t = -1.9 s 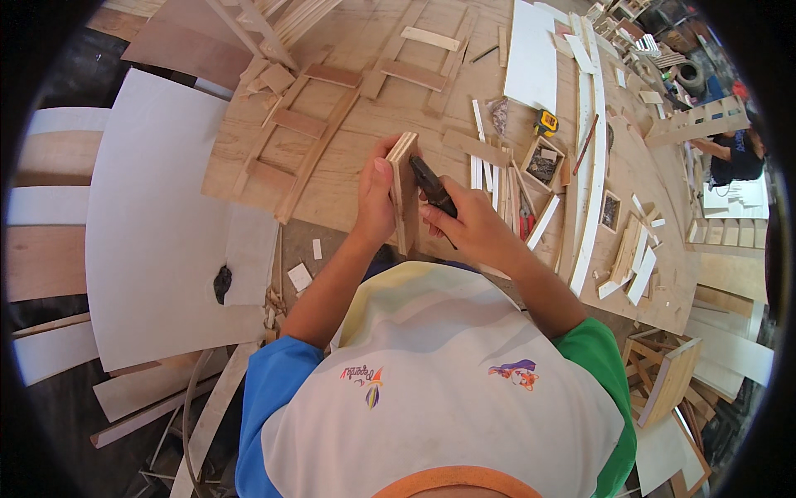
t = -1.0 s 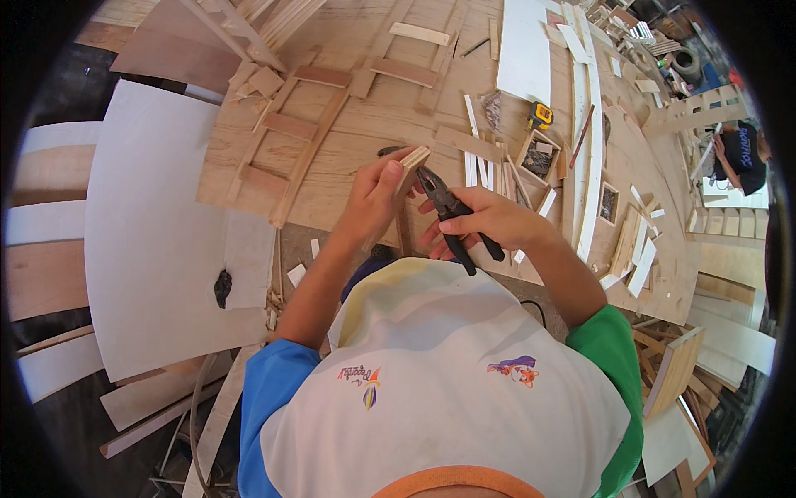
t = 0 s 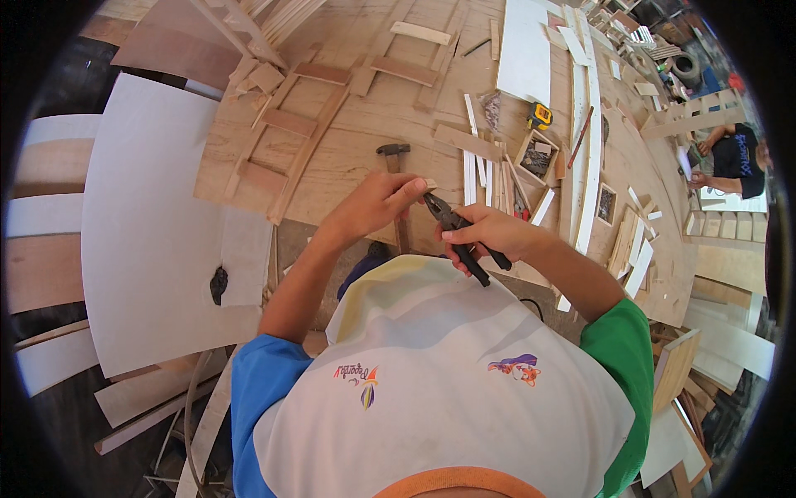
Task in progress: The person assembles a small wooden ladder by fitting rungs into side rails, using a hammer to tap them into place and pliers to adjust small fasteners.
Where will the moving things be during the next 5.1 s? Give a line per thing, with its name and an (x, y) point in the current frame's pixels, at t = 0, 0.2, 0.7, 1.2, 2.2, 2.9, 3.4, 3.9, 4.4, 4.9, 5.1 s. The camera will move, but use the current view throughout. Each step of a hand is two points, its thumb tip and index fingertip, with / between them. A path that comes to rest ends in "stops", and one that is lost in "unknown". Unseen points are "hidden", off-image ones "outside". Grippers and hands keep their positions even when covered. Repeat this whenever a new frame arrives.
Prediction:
brown plywood rung: (419, 188) (420, 191) (421, 184) (410, 195) (404, 202) (358, 211) (373, 202) (382, 209) (394, 206) stops
black pliers: (454, 227) (452, 229) (452, 226) (449, 231) (443, 236) (452, 221) (443, 214) (438, 209) (444, 219) stops
left hand: (426, 183)/(420, 201) (427, 190)/(423, 193) (429, 185)/(425, 190) (431, 193)/(415, 202) (426, 195)/(409, 208) (369, 154)/(392, 186) (374, 143)/(398, 169) (405, 160)/(411, 182) (413, 174)/(406, 193) (412, 176)/(401, 198) (414, 180)/(402, 200)
right hand: (444, 236)/(444, 241) (437, 239)/(446, 247) (437, 235)/(447, 243) (436, 238)/(443, 247) (421, 238)/(436, 250) (432, 228)/(444, 238) (444, 238)/(419, 216) (441, 234)/(415, 214) (441, 235)/(424, 228) (432, 229)/(428, 230) (423, 227)/(434, 233)

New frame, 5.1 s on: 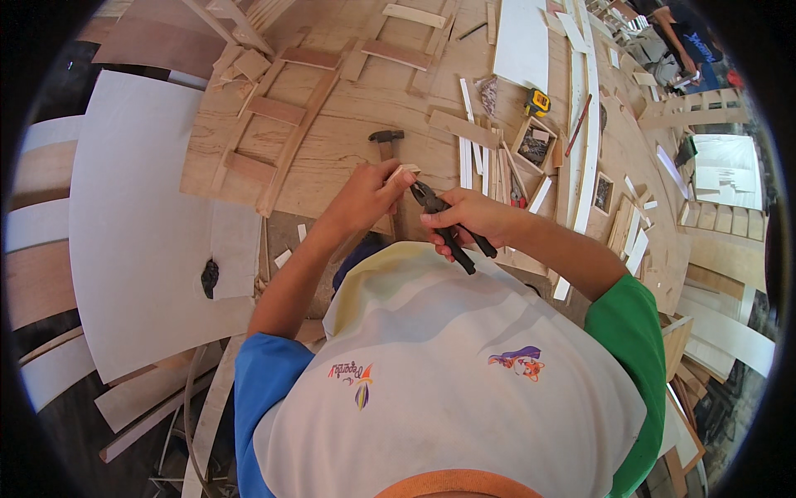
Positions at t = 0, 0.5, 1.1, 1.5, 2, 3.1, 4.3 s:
brown plywood rung: (392, 200) (378, 213) (384, 203) (385, 201) (389, 187) (404, 198) (392, 209)
black pliers: (443, 218) (441, 222) (441, 205) (438, 201) (444, 203) (448, 217) (451, 222)
left hand: (413, 173)/(399, 193) (405, 168)/(404, 196) (392, 140)/(411, 177) (388, 137)/(412, 173) (416, 162)/(409, 158) (419, 219)/(406, 175) (414, 172)/(420, 168)
right hand: (423, 222)/(434, 229) (422, 226)/(431, 232) (422, 213)/(417, 213) (422, 208)/(418, 211) (423, 201)/(434, 212) (436, 230)/(452, 235) (432, 226)/(437, 234)

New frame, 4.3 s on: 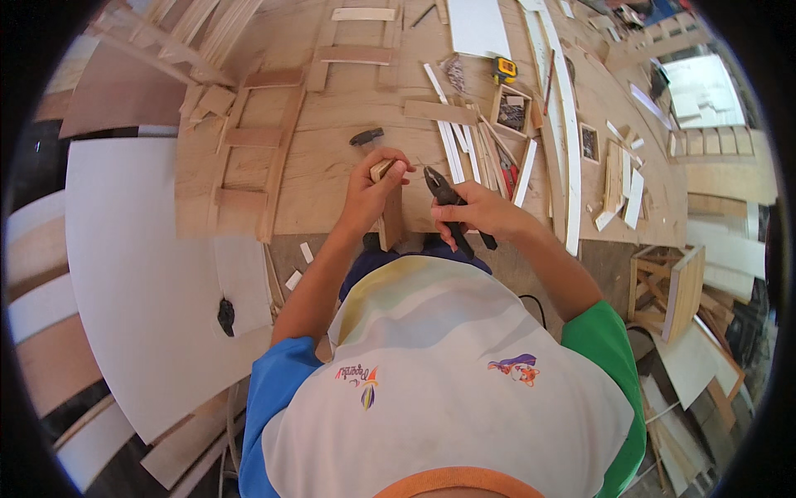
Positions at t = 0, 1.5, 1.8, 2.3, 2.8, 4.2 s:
brown plywood rung: (391, 205) (474, 184) (460, 163) (396, 164) (341, 194) (329, 151)
black pliers: (450, 204) (512, 143) (503, 169) (451, 195) (432, 183) (430, 182)
wooden-handled hammer: (369, 144) (369, 144) (369, 144) (369, 144) (369, 144) (378, 174)
left hand: (403, 164)/(407, 159) (473, 138)/(476, 143) (425, 116)/(435, 121) (345, 146)/(353, 143) (293, 186)/(302, 182) (298, 160)/(299, 163)
right hand: (434, 212)/(439, 219) (508, 148)/(500, 140) (496, 166)/(493, 162) (449, 201)/(448, 192) (435, 182)/(443, 171) (385, 206)/(399, 183)

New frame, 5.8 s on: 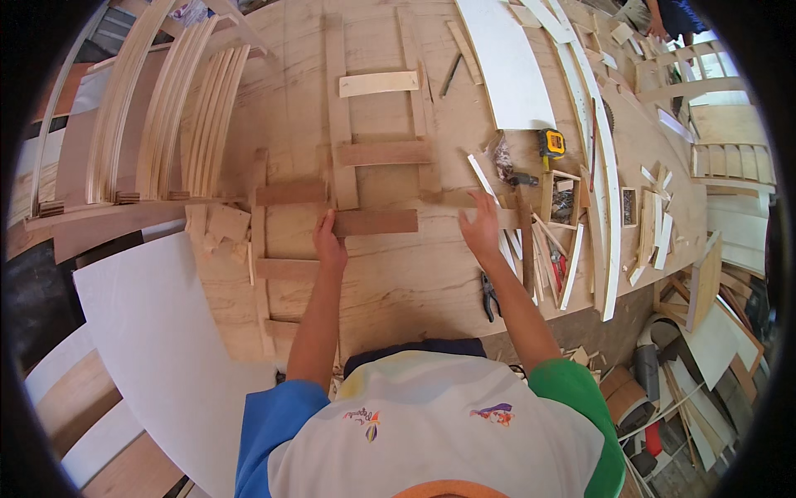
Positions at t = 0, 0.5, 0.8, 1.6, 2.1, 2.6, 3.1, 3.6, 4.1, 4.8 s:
brown plywood rung: (374, 222) (381, 235) (386, 256) (380, 342) (386, 365) (401, 376) (401, 333) (405, 258) (403, 190) (399, 185)
wooden ladder frame with pale rung: (379, 97) (384, 95) (384, 110) (402, 197) (404, 233) (412, 259) (409, 245) (413, 257) stops
left hand: (331, 212)/(332, 207) (356, 207)/(341, 193) (359, 226)/(348, 210) (365, 308)/(363, 294) (367, 334)/(365, 318) (371, 345)/(371, 341) (358, 318)/(363, 311) (360, 246)/(363, 241) (363, 197)/(358, 187) (367, 202)/(358, 184)
right hand: (464, 213)/(474, 193) (425, 195)/(440, 174) (434, 211)/(445, 191) (445, 298)/(451, 286) (442, 327)/(446, 312) (450, 338)/(460, 319) (458, 319)/(467, 304) (447, 258)/(451, 242) (443, 190)/(447, 177) (440, 189)/(441, 175)

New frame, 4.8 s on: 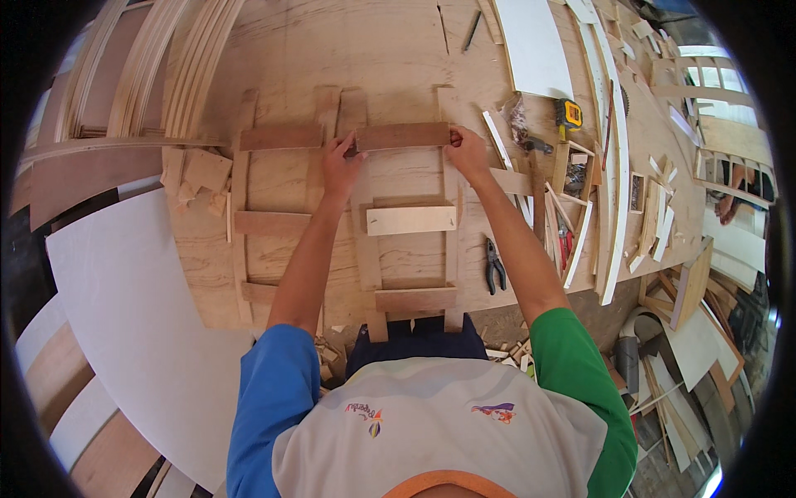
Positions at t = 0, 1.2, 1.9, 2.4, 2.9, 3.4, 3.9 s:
left hand: (364, 154)/(355, 133) (361, 149)/(355, 133) (366, 201)/(357, 176) (375, 245)/(361, 202) (374, 243)/(360, 200) (375, 221)/(364, 188) (380, 234)/(380, 201)
right hand: (445, 146)/(448, 131) (447, 145)/(450, 129) (433, 211)/(433, 185) (422, 226)/(415, 201) (422, 224)/(415, 200) (444, 185)/(447, 167) (434, 229)/(427, 200)

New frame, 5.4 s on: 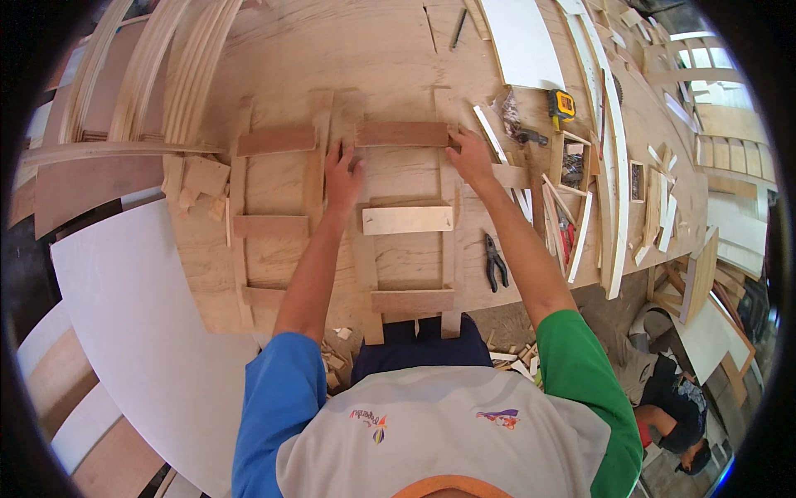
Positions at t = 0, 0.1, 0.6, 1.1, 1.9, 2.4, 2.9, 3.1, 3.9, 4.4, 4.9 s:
left hand: (360, 163)/(352, 144) (359, 163)/(351, 143) (357, 147)/(350, 138) (356, 142)/(349, 142) (356, 140)/(347, 141) (354, 138)/(347, 139) (355, 139)/(348, 138) (354, 140)/(345, 140) (359, 142)/(356, 132) (366, 165)/(355, 148) (467, 283)/(470, 276)
right hand: (447, 150)/(451, 131) (447, 150)/(450, 131) (447, 142)/(451, 131) (449, 140)/(450, 134) (447, 137)/(450, 133) (447, 138)/(450, 133) (447, 138)/(449, 134) (447, 138)/(448, 135) (448, 141)/(443, 135) (467, 169)/(467, 153) (504, 304)/(503, 295)

